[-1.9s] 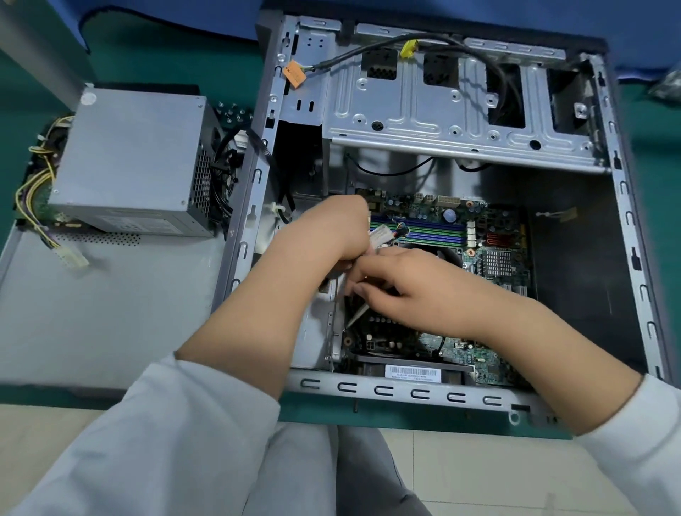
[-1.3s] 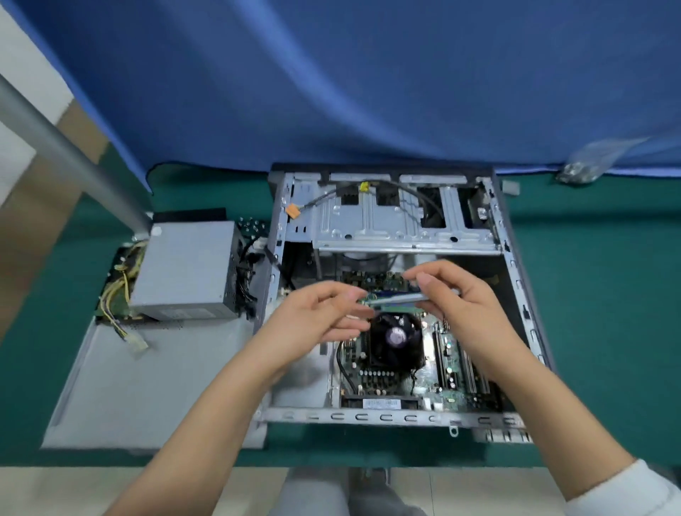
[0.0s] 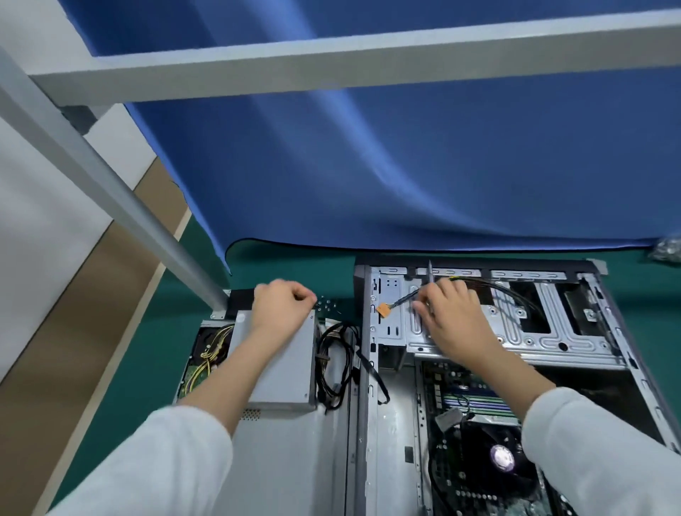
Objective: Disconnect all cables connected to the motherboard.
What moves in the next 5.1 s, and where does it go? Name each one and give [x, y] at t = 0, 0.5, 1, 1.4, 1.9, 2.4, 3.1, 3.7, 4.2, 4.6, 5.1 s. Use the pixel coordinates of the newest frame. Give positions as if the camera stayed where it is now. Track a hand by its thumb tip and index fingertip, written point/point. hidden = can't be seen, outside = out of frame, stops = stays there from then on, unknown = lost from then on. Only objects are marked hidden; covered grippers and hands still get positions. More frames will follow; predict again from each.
metal tweezers: [430, 277] [434, 276] [434, 276] [471, 310] [583, 478] hidden hidden hidden hidden hidden hidden
left hand: [311, 292]/[316, 298] [320, 305]/[308, 297] [318, 295]/[314, 294] [352, 360]/[361, 372] [366, 386]/[364, 400] [357, 386]/[351, 398] stops
right hand: [414, 302]/[420, 302] [419, 301]/[423, 303] [420, 299]/[424, 303] [461, 326]/[443, 309] [569, 462]/[580, 473] [594, 512]/[579, 514] [589, 514]/[574, 514] [595, 515]/[583, 510] outside outside outside

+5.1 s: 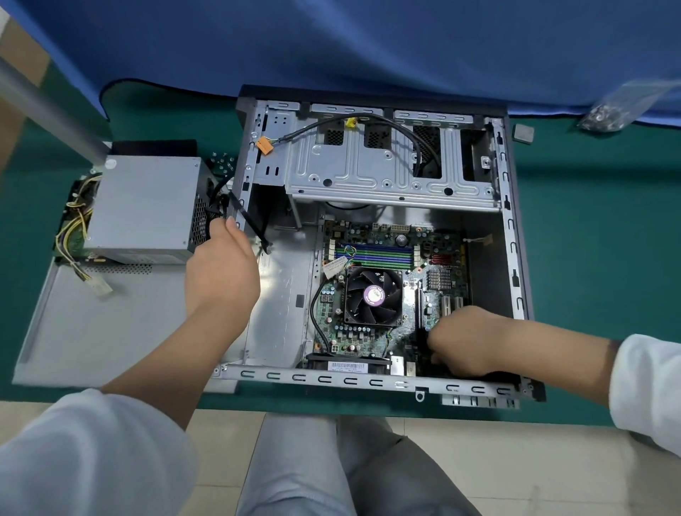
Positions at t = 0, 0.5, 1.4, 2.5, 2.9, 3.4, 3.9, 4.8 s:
right hand: [441, 353]/[452, 355] [432, 354]/[450, 348] [419, 350]/[454, 360] [409, 353]/[427, 351] [410, 333]/[423, 326] [415, 335]/[413, 333] [420, 348]/[418, 348] [412, 331]/[420, 334]

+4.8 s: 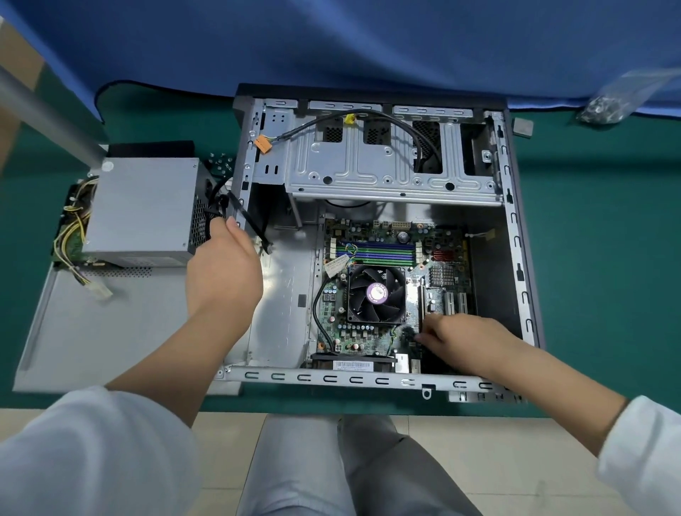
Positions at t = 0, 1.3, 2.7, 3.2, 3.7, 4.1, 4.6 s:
metal tweezers: hidden hidden [441, 301] [375, 253] [306, 202] [310, 125] [321, 137]
small mounting screw: hidden hidden [421, 315] [336, 262] [259, 211] [215, 149] hidden
left hand: [225, 221]/[230, 239] [225, 222]/[227, 237] [224, 221]/[227, 234] [309, 262]/[324, 245] [255, 220]/[264, 208] [213, 151]/[215, 145] [227, 163]/[213, 157]
right hand: [416, 328]/[425, 332] [423, 330]/[421, 329] [440, 286]/[427, 281] [394, 240]/[381, 228] [316, 180]/[308, 179] [278, 106]/[270, 124] [311, 154]/[308, 150]

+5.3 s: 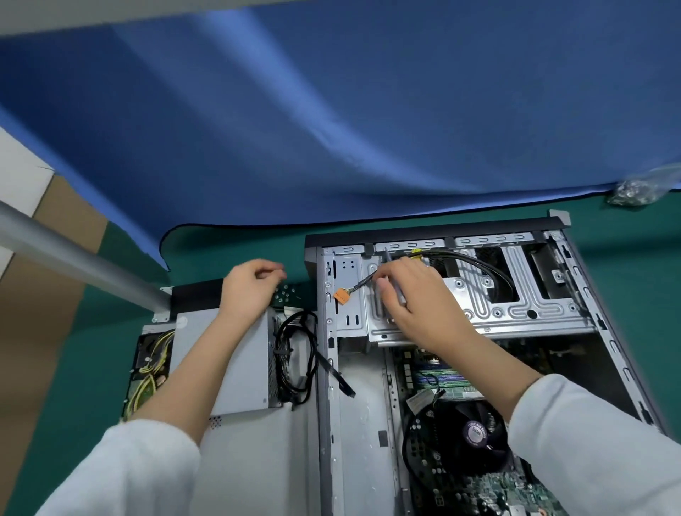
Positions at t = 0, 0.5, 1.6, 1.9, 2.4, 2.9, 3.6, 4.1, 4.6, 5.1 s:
metal tweezers: [393, 279] [384, 310] [433, 332] stops
motherboard with CPU fan: [481, 436] [481, 436] [481, 436] [485, 431] [486, 421] [486, 412] [480, 407] [488, 414] [488, 414] [484, 420]
black fan cable with white tag: [405, 438] [405, 438] [405, 438] [405, 438] [405, 438] [405, 438] [405, 438] [405, 438] [365, 471] [406, 459]
left hand: [280, 271]/[286, 267] [340, 293]/[355, 299] [336, 393]/[322, 388] [333, 389]/[316, 389] stops
right hand: [380, 280]/[376, 278] [351, 320]/[357, 317] [473, 407]/[468, 358] [473, 478]/[458, 388] [473, 462]/[457, 380] [478, 447]/[484, 366] [544, 500]/[533, 481] [434, 448]/[461, 465] [390, 474]/[389, 480] [477, 459]/[463, 364]

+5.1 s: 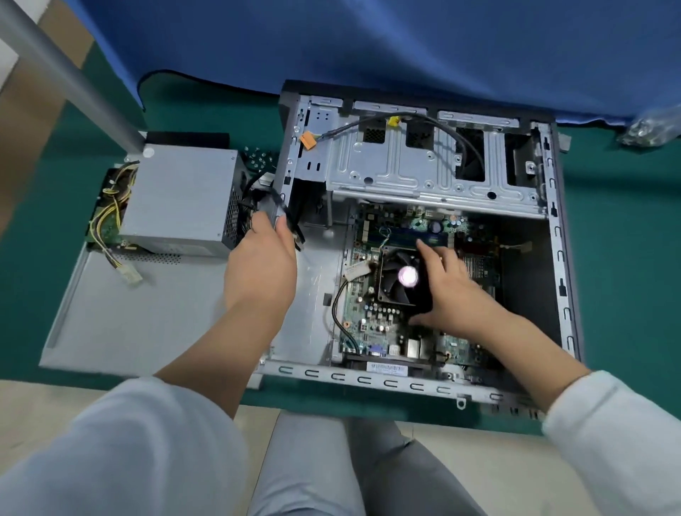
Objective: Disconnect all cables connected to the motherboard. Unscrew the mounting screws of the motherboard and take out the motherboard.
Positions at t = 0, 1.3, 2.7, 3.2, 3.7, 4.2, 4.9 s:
motherboard with CPU fan: [420, 287] [423, 272] [427, 269] [416, 303] [411, 317] [424, 324] [472, 340]
left hand: [278, 217]/[264, 225] [293, 258]/[304, 219] [345, 227]/[348, 210] [404, 297]/[382, 227] [401, 321]/[385, 242] [430, 323]/[398, 261] [483, 305]/[414, 248]
right hand: [406, 322]/[416, 241] [408, 337]/[427, 341] [438, 297]/[438, 287] [415, 338]/[425, 330] [407, 286]/[407, 230] [401, 302]/[395, 260] [468, 283]/[420, 222]

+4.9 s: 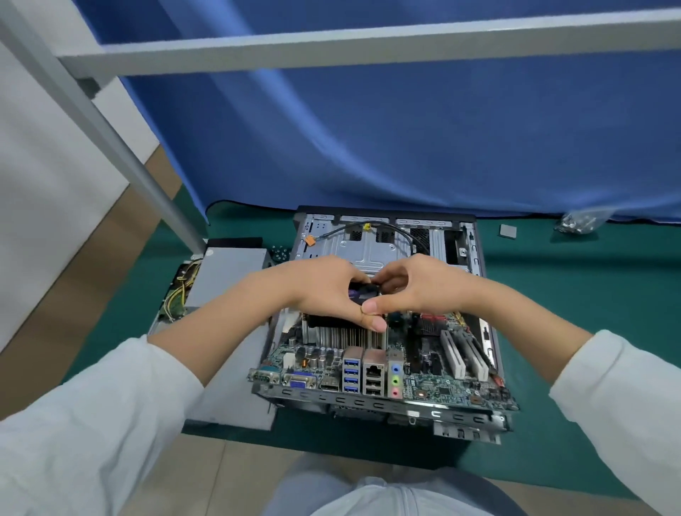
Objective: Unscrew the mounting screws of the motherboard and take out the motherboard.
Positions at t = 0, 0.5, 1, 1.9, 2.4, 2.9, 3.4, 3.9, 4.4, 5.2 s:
motherboard with CPU fan: [381, 346] [222, 372] [124, 407] [172, 432] [198, 395] [200, 389] [200, 385] [211, 386] [213, 380] [213, 380]
left hand: [386, 326]/[363, 303] [229, 352]/[250, 292] [125, 390]/[166, 324] [178, 438]/[195, 365] [199, 416]/[202, 370] [197, 330]/[195, 322] [165, 320]/[169, 317] [206, 352]/[213, 343] [269, 294]/[277, 308] [286, 293]/[282, 308]
right hand: [366, 310]/[364, 287] [198, 341]/[234, 286] [104, 375]/[144, 320] [150, 450]/[195, 353] [185, 420]/[198, 368] [181, 414]/[203, 353] [188, 405]/[203, 357] [197, 386]/[212, 357] [341, 282]/[340, 278] [358, 270]/[365, 264]

